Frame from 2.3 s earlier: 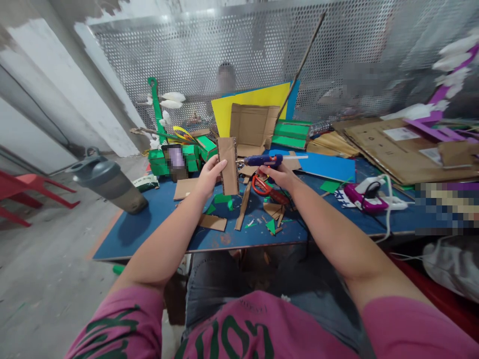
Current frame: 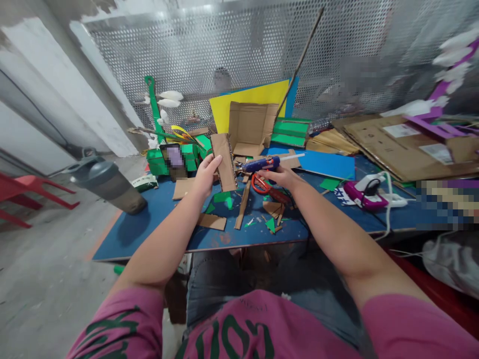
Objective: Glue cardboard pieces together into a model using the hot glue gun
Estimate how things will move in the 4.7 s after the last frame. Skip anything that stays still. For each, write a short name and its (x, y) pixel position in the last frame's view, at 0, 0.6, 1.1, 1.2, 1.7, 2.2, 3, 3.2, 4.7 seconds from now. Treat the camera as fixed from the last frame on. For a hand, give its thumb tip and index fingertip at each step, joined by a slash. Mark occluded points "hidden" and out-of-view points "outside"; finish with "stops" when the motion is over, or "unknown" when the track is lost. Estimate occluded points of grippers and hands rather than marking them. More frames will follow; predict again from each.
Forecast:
brown cardboard box model: (224, 163) (225, 162) (224, 163) (225, 163) (225, 162) (226, 164) (229, 167) (232, 169) (221, 162)
blue hot glue gun: (263, 166) (262, 167) (263, 164) (262, 165) (264, 164) (263, 163) (268, 157) (271, 156) (260, 166)
left hand: (221, 157)/(223, 156) (222, 157)/(223, 156) (222, 157)/(223, 154) (222, 157)/(224, 154) (223, 158)/(224, 154) (224, 159)/(225, 154) (229, 163)/(230, 156) (230, 165)/(232, 158) (218, 156)/(220, 155)
right hand: (258, 173)/(255, 169) (257, 174)/(255, 172) (257, 173)/(256, 173) (257, 175)/(256, 173) (257, 173)/(256, 171) (257, 170)/(256, 173) (260, 162)/(259, 168) (263, 160)/(259, 166) (254, 176)/(256, 178)

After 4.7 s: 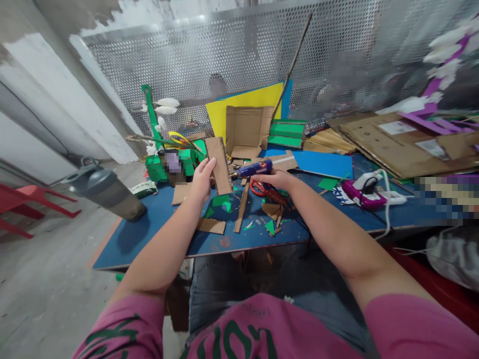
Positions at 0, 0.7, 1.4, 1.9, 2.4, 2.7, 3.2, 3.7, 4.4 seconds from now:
brown cardboard box model: (219, 166) (219, 168) (225, 174) (227, 174) (224, 173) (225, 172) (227, 175) (228, 176) (231, 180)
left hand: (215, 160)/(217, 159) (213, 160)/(222, 162) (219, 167)/(228, 166) (220, 167)/(227, 167) (217, 166)/(225, 165) (218, 166)/(225, 166) (221, 167)/(228, 165) (222, 169)/(230, 167) (225, 172)/(233, 173)
right hand: (251, 178)/(254, 180) (251, 177)/(250, 182) (250, 178)/(246, 185) (251, 176)/(248, 181) (250, 181)/(248, 184) (250, 180)/(248, 184) (251, 175)/(248, 179) (252, 171)/(249, 177) (255, 168)/(252, 173)

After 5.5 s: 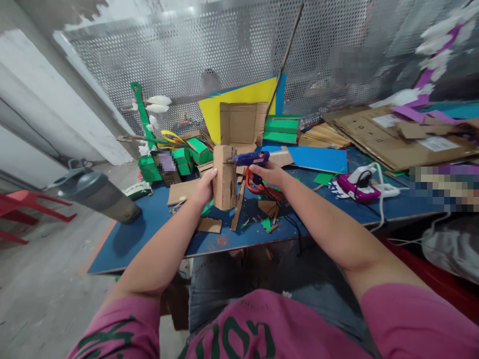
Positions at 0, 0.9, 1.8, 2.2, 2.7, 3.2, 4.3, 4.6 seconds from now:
left hand: (217, 168)/(227, 171) (218, 169)/(228, 170) (219, 169)/(228, 170) (221, 170)/(231, 169) (224, 169)/(233, 171) (223, 168)/(234, 167) (219, 165)/(232, 167) (208, 164)/(220, 166)
right hand: (247, 166)/(247, 172) (243, 171)/(244, 173) (252, 166)/(248, 173) (249, 165)/(246, 168) (247, 165)/(247, 169) (246, 167)/(245, 169) (245, 177)/(243, 175) (252, 168)/(247, 174)

